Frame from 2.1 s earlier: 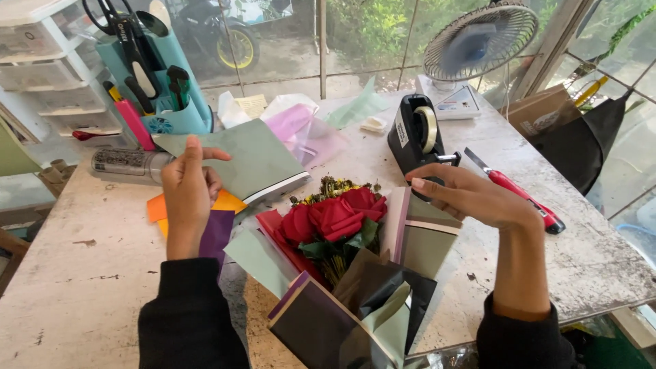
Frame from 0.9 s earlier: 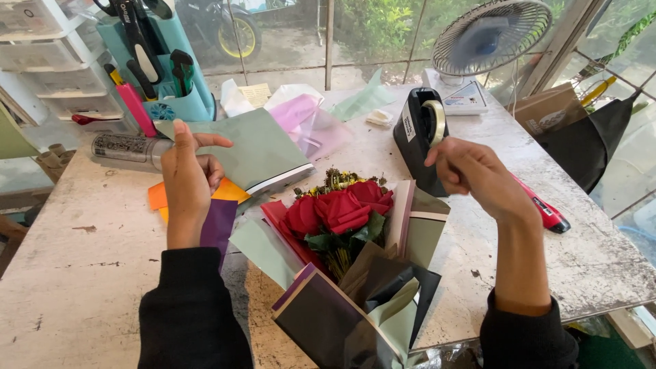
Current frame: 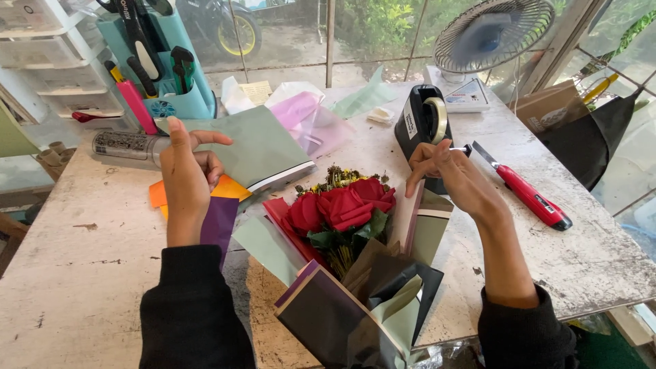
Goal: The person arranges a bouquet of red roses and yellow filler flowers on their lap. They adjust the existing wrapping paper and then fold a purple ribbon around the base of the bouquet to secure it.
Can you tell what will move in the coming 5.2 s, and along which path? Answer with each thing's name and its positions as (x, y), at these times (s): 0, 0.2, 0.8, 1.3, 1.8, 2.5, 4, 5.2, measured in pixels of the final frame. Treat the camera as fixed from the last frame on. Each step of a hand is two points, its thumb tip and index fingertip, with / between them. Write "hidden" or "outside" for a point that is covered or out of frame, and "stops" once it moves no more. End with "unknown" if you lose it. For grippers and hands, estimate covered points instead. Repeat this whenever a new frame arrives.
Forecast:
left hand: (171, 122)/(231, 143) (172, 122)/(232, 143) (165, 125)/(228, 143) (167, 123)/(229, 143) (166, 124)/(228, 143) (187, 124)/(238, 148) (250, 150)/(250, 170) (266, 155)/(275, 167)
right hand: (444, 134)/(402, 195) (441, 133)/(409, 199) (437, 136)/(419, 204) (437, 136)/(420, 203) (442, 132)/(418, 200) (439, 132)/(406, 194) (477, 137)/(418, 163) (477, 138)/(418, 162)

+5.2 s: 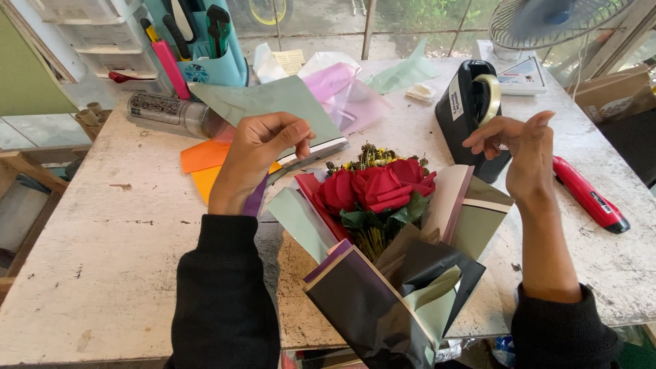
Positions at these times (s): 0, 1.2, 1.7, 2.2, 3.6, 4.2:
left hand: (305, 125)/(313, 139) (329, 196)/(337, 198) (259, 97)/(267, 108) (249, 93)/(260, 105) (229, 91)/(255, 97) (231, 91)/(259, 95)
right hand: (551, 119)/(467, 145) (568, 125)/(481, 141) (594, 105)/(538, 114) (547, 103)/(506, 125) (556, 109)/(505, 120) (555, 107)/(504, 125)

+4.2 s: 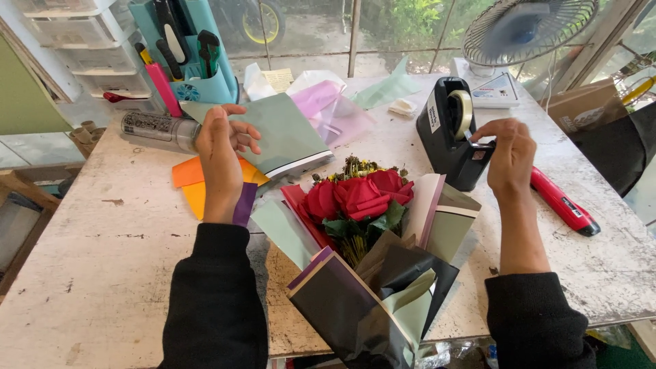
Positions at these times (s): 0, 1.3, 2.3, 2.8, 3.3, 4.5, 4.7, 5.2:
left hand: (217, 110)/(244, 113) (222, 112)/(251, 116) (294, 141)/(296, 163) (314, 156)/(324, 167) (309, 151)/(324, 165) (308, 150)/(318, 159) (305, 147)/(314, 156) (301, 143)/(313, 153)
right hand: (516, 120)/(475, 136) (519, 121)/(477, 134) (515, 95)/(499, 102) (385, 160)/(376, 159) (381, 158)/(376, 158) (386, 150)/(384, 152) (384, 176)/(381, 179) (368, 205)/(359, 211)

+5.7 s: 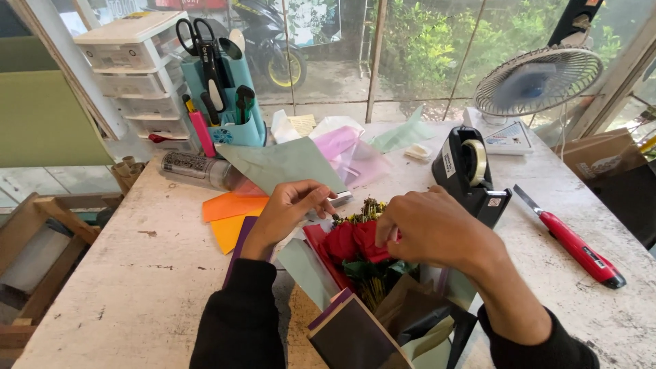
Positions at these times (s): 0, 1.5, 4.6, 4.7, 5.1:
left hand: (327, 189)/(336, 197) (318, 194)/(330, 202) (323, 193)/(332, 202) (322, 199)/(334, 205) (334, 209)/(337, 207)
right hand: (391, 246)/(380, 249) (407, 206)/(397, 209) unknown

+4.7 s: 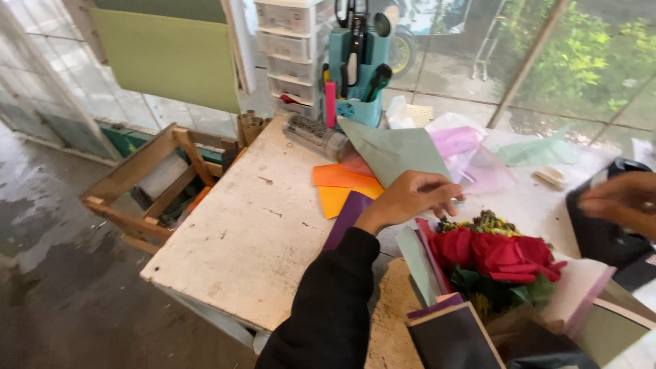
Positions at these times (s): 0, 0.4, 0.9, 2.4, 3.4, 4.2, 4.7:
left hand: (457, 192)/(462, 202) (466, 206)/(465, 205) (470, 222)/(471, 210) (456, 195)/(461, 178) (454, 198)/(467, 179) (434, 160)/(433, 187) (427, 154)/(440, 197)
right hand: (591, 208)/(586, 200) (527, 243)/(517, 244) (531, 249)/(531, 251) (498, 216)/(491, 199) (530, 221)/(538, 227) (611, 168)/(604, 161) outside

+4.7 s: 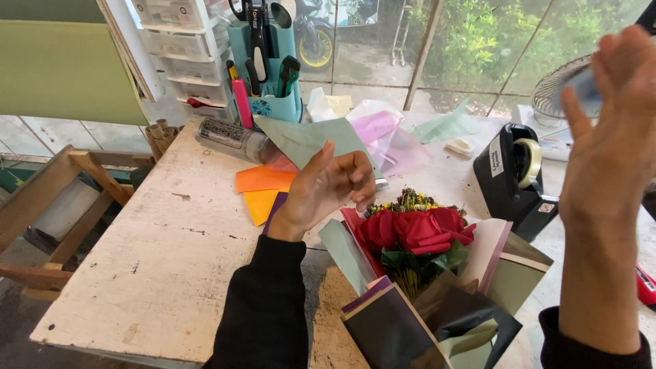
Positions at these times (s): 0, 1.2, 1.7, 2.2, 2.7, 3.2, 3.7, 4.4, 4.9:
left hand: (329, 144)/(351, 185) outside outside outside outside outside outside outside outside
right hand: (635, 70)/(628, 27) outside unknown

